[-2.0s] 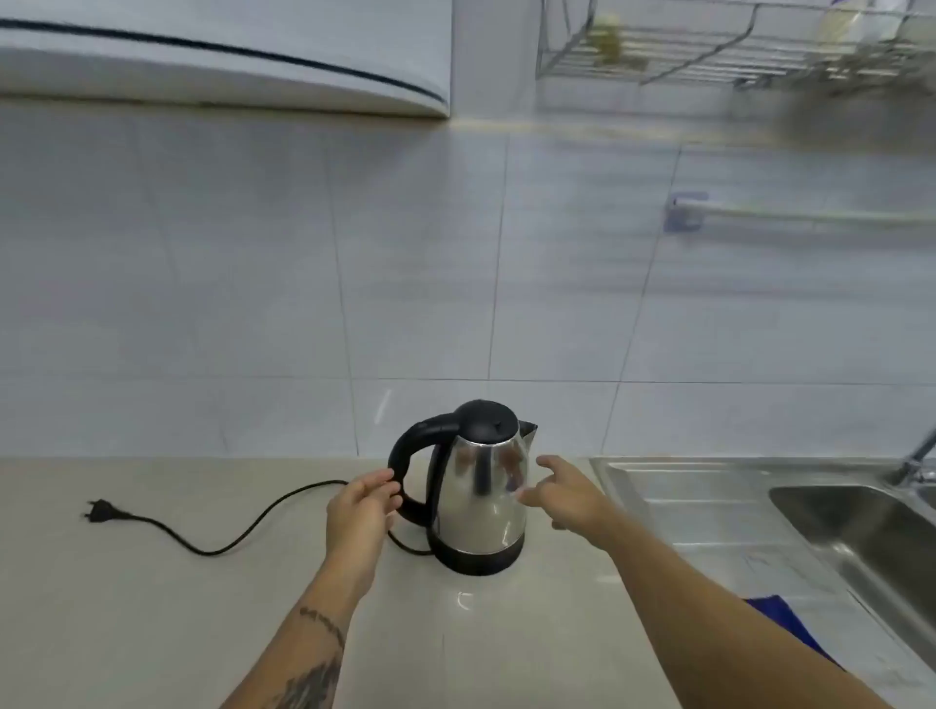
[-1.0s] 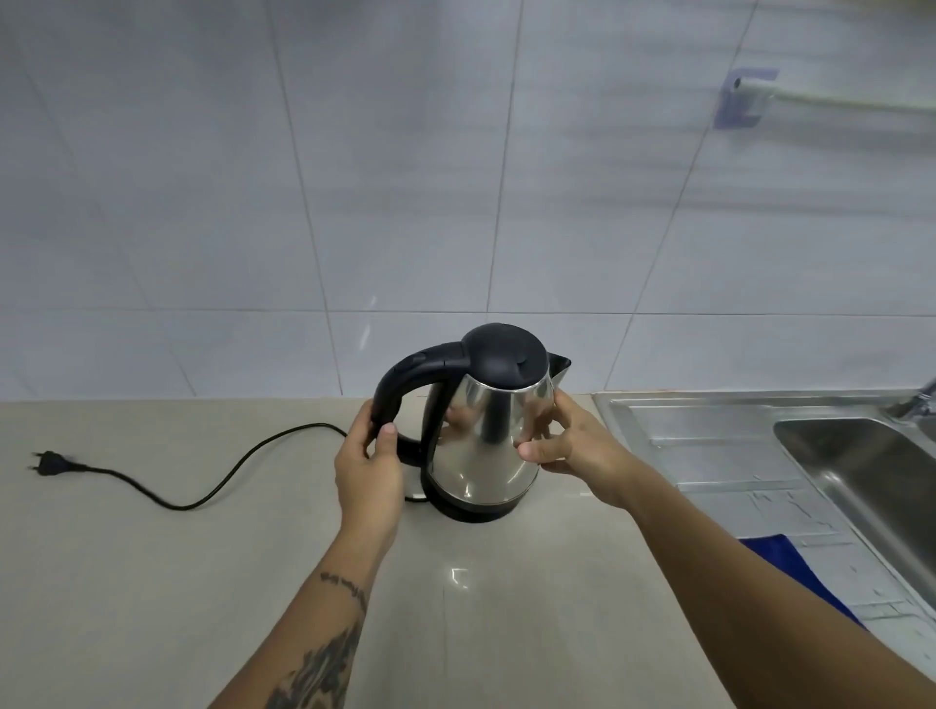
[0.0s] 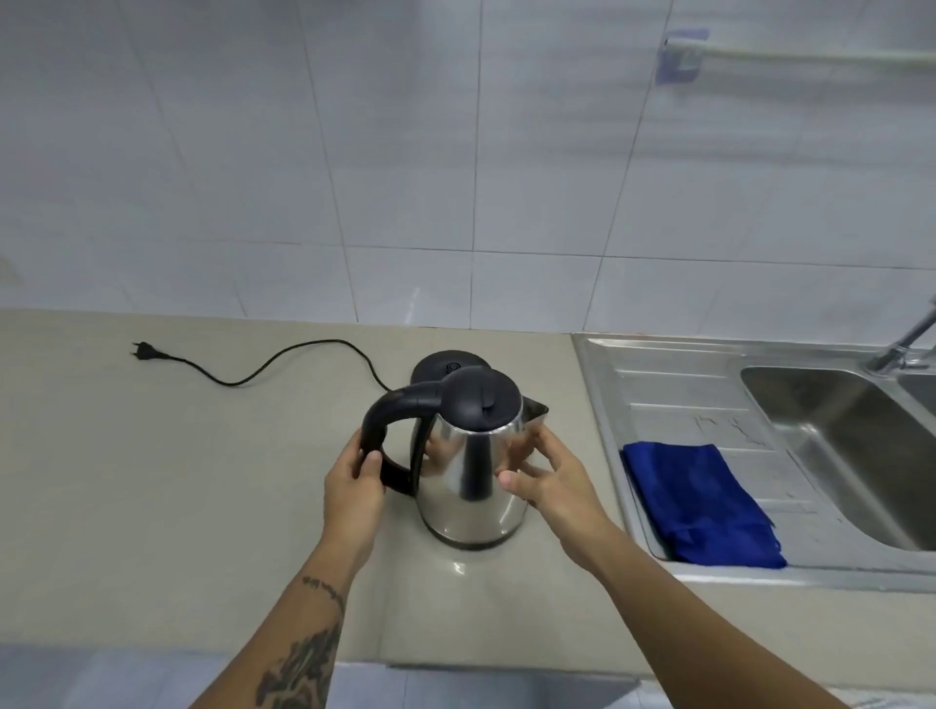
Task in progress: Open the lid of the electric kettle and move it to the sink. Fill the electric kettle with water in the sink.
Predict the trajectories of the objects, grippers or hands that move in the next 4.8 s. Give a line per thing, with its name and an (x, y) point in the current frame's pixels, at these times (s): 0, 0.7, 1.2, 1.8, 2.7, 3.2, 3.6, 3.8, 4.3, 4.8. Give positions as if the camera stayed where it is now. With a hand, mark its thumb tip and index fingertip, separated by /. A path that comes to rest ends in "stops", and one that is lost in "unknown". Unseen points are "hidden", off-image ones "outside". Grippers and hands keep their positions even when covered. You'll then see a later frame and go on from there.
stainless steel electric kettle: (471, 460) (478, 476) (476, 471) (465, 461) (544, 429) (881, 429) outside outside outside (918, 405)
left hand: (372, 457)/(383, 419) (499, 400)/(470, 371) (486, 383)/(470, 376) (354, 366)/(375, 411) (438, 414)/(438, 399) (743, 403)/(735, 375) (935, 416)/(917, 392) (935, 408)/(913, 390) (889, 388)/(881, 375) (864, 390)/(862, 379)
right hand: (497, 486)/(509, 453) (502, 478)/(522, 444) (498, 476)/(524, 437) (502, 474)/(517, 439) (573, 465)/(589, 414) outside outside outside outside outside

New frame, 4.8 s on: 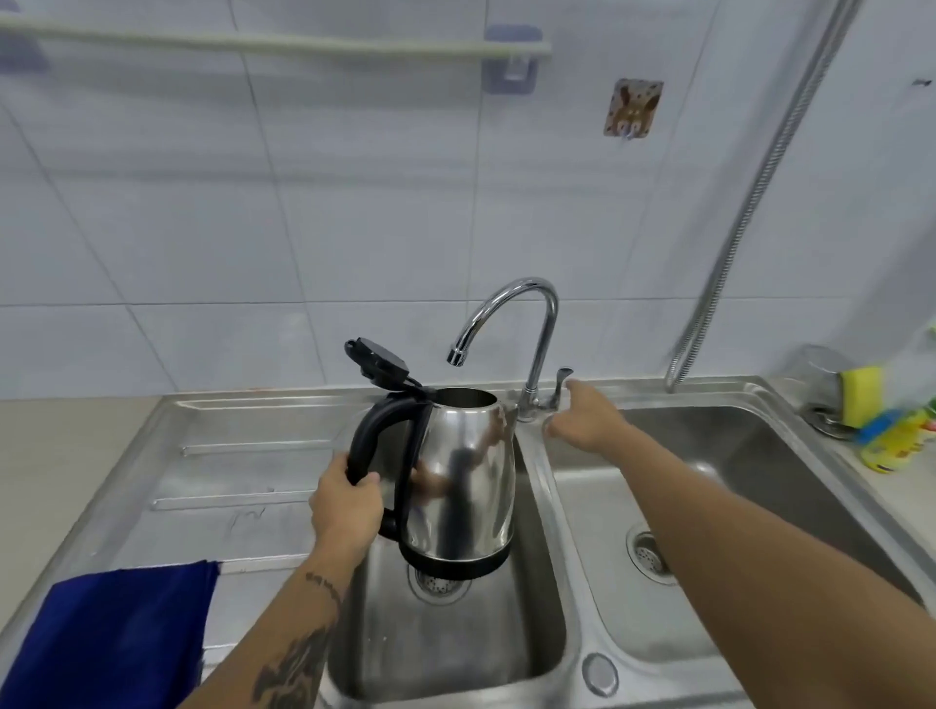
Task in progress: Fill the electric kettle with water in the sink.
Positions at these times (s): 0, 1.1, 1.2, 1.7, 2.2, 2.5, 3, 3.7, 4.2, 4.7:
stainless steel electric kettle: (455, 482) (420, 479) (418, 479) (413, 481) (419, 475) (417, 480) (418, 479) (416, 474) stops
chrome faucet lever: (560, 383) (549, 404) (546, 404) (545, 421) stops
left hand: (371, 475)/(373, 460) (343, 476)/(345, 468) (339, 477)/(342, 467) (326, 476)/(328, 464) (336, 477)/(341, 467) (336, 481)/(339, 468) (338, 484)/(340, 466) (340, 471)/(341, 447) (341, 468)/(335, 442) (342, 464)/(340, 437)
right hand: (553, 424)/(559, 396) (550, 455)/(551, 406) (549, 453)/(552, 405) (540, 486)/(554, 447) (449, 475)/(447, 433) (444, 480)/(443, 441) (443, 474)/(445, 447) (448, 469)/(447, 440) (452, 464)/(453, 432) (453, 463)/(455, 432)

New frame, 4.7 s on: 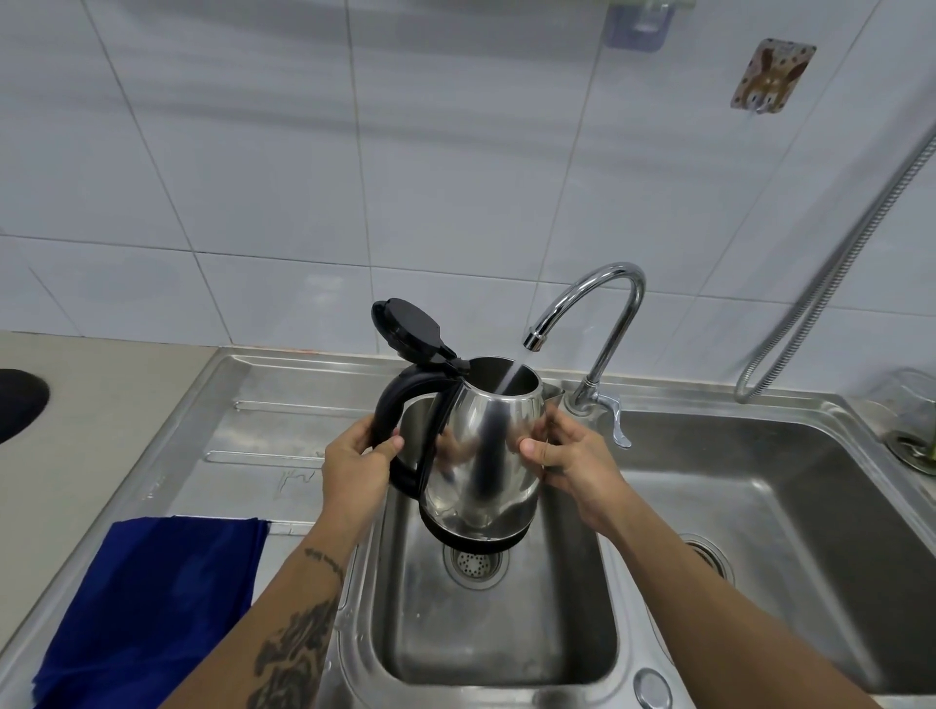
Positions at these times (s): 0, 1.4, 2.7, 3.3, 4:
stainless steel electric kettle: (477, 455) (488, 452) (495, 452) (493, 446) (482, 526)
chrome faucet lever: (617, 422) (617, 422) (616, 408) (625, 383) (624, 384)
left hand: (399, 440)/(403, 413) (408, 437)/(409, 417) (412, 432)/(414, 422) (410, 436)/(412, 424) (381, 497)/(381, 480)
right hand: (517, 453)/(522, 421) (528, 445)/(537, 431) (613, 447)/(610, 425) (633, 365)/(655, 359) (519, 553)/(520, 493)

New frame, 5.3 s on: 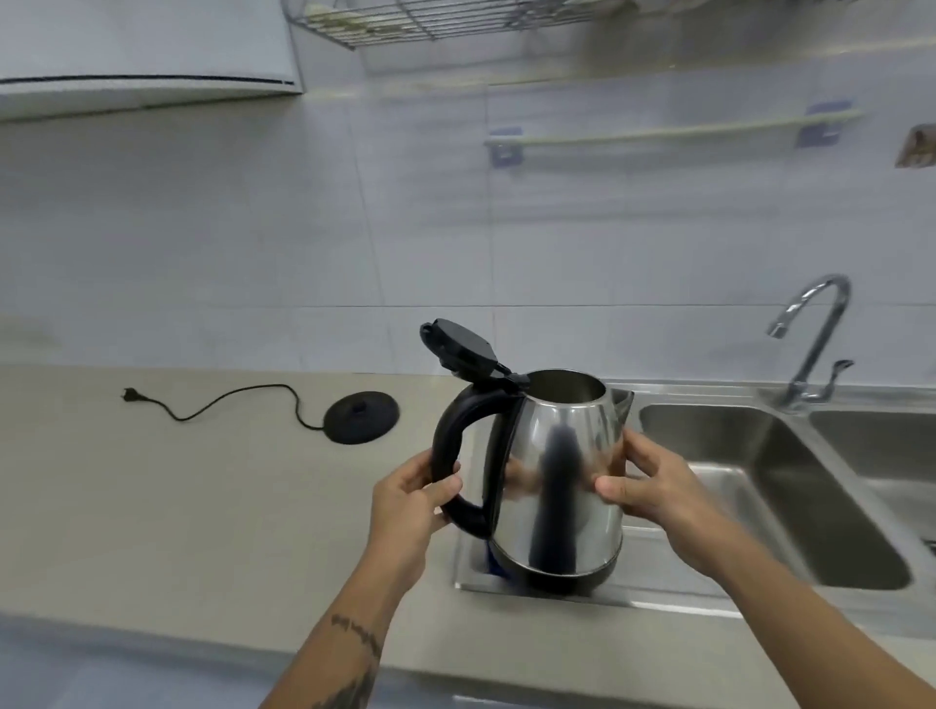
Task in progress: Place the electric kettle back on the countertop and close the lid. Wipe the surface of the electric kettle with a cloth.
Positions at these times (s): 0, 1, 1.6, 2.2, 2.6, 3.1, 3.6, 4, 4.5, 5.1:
stainless steel electric kettle: (553, 479) (342, 450) (317, 433) (326, 437) (329, 436) (332, 438) (326, 432) (343, 435) (340, 435) (319, 426)
blue cloth: (494, 563) (494, 563) (494, 563) (494, 563) (494, 563) (494, 563) (494, 563) (570, 535) (526, 522) (351, 456)
left hand: (458, 485)/(455, 451) (278, 459)/(280, 437) (232, 396)/(234, 370) (340, 390)/(348, 359) (331, 374)/(338, 362) (331, 383)/(338, 375) (325, 407)/(342, 377) (344, 410)/(352, 387) (339, 406)/(349, 373) (308, 404)/(340, 370)
right hand: (593, 496)/(597, 467) (358, 471)/(375, 439) (353, 456)/(365, 425) (350, 450)/(363, 420) (350, 450)/(366, 412) (350, 455)/(376, 408) (374, 445)/(393, 420) (482, 517)/(510, 488) (499, 491)/(502, 465) (335, 431)/(342, 409)

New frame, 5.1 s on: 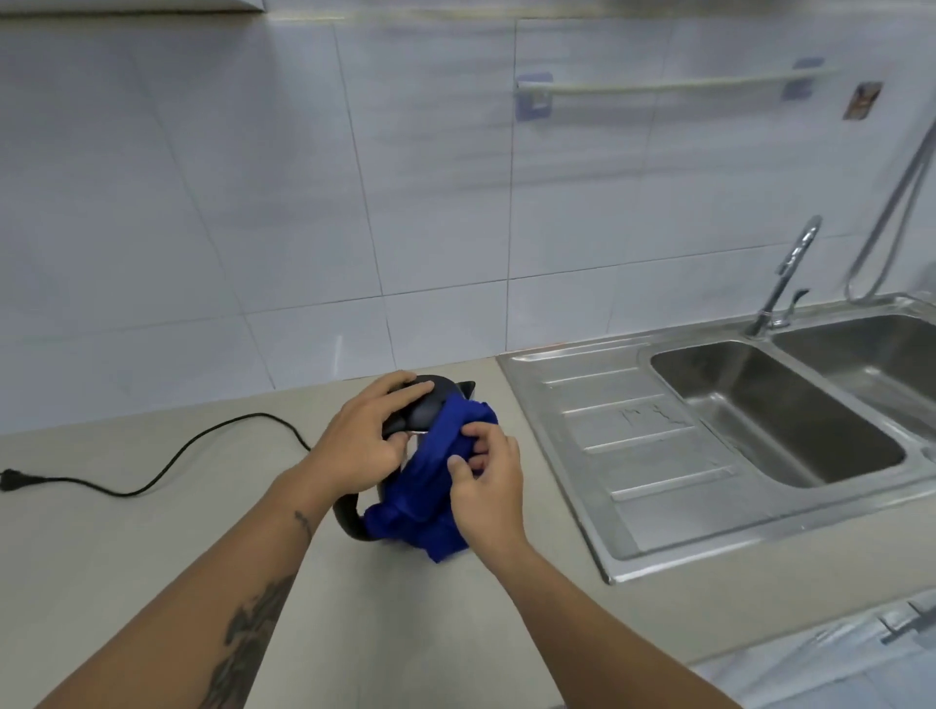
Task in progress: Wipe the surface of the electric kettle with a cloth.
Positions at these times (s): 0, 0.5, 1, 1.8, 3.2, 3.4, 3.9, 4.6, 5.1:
stainless steel electric kettle: (423, 456) (424, 453) (419, 452) (421, 453) (410, 449) (412, 450) (409, 460) (414, 471) (424, 482)
blue cloth: (433, 479) (449, 497) (454, 465) (433, 504) (400, 495) (431, 502) (445, 493) (469, 479) (484, 495)
left hand: (398, 434)/(428, 383) (397, 435)/(431, 383) (412, 430)/(427, 379) (409, 424)/(416, 375) (386, 422)/(414, 376) (380, 425)/(411, 374) (370, 428)/(414, 384) (430, 420)/(419, 371) (438, 427)/(428, 379)
right hand: (455, 457)/(461, 429) (481, 452)/(481, 431) (482, 421)/(467, 412) (442, 478)/(482, 454) (383, 490)/(455, 464) (448, 469)/(453, 461) (462, 472)/(462, 426) (481, 456)/(457, 428) (495, 470)/(466, 433)

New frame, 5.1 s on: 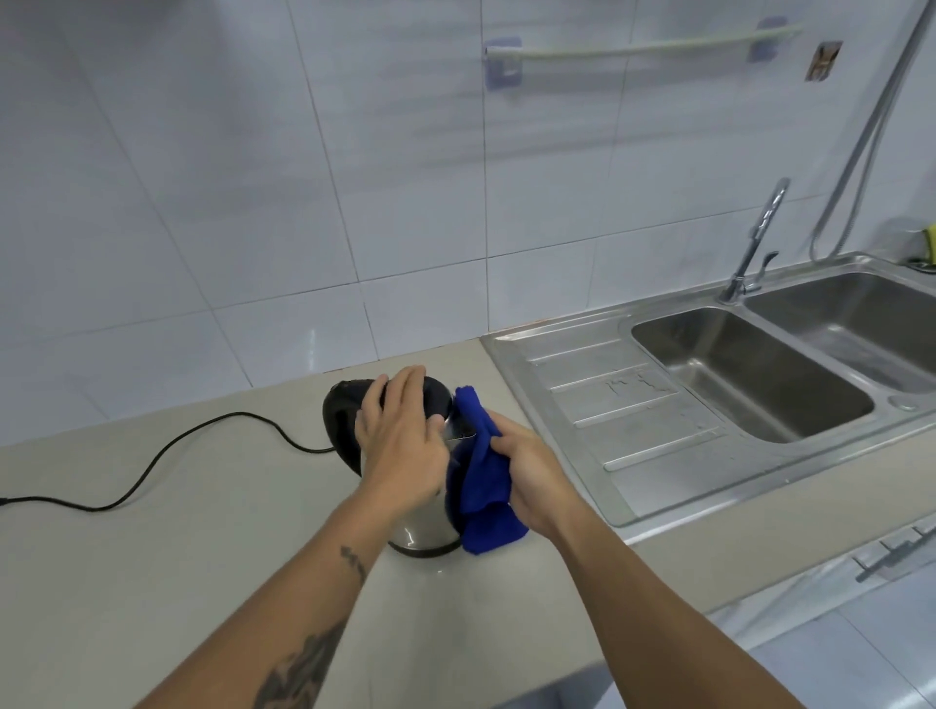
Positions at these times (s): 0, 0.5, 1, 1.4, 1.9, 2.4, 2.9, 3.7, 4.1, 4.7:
stainless steel electric kettle: (421, 468) (436, 461) (444, 457) (453, 459) (436, 465) (431, 471) (437, 471) (440, 477) (448, 479) (442, 473)
blue cloth: (486, 475) (482, 496) (481, 493) (465, 415) (457, 425) (475, 478) (476, 488) (479, 488) (488, 488) (496, 491)
left hand: (431, 411)/(416, 363) (439, 407)/(413, 366) (469, 429)/(416, 365) (460, 435)/(432, 367) (436, 444)/(412, 377) (431, 448)/(406, 379) (439, 444)/(406, 376) (444, 449)/(408, 383) (464, 416)/(414, 392) (396, 469)/(430, 372)
right hand: (492, 450)/(460, 416) (488, 460)/(471, 424) (497, 472)/(470, 427) (476, 441)/(460, 383) (464, 461)/(452, 397) (474, 440)/(441, 420) (477, 454)/(453, 426) (469, 444)/(437, 430) (493, 451)/(465, 434) (497, 453)/(474, 439)

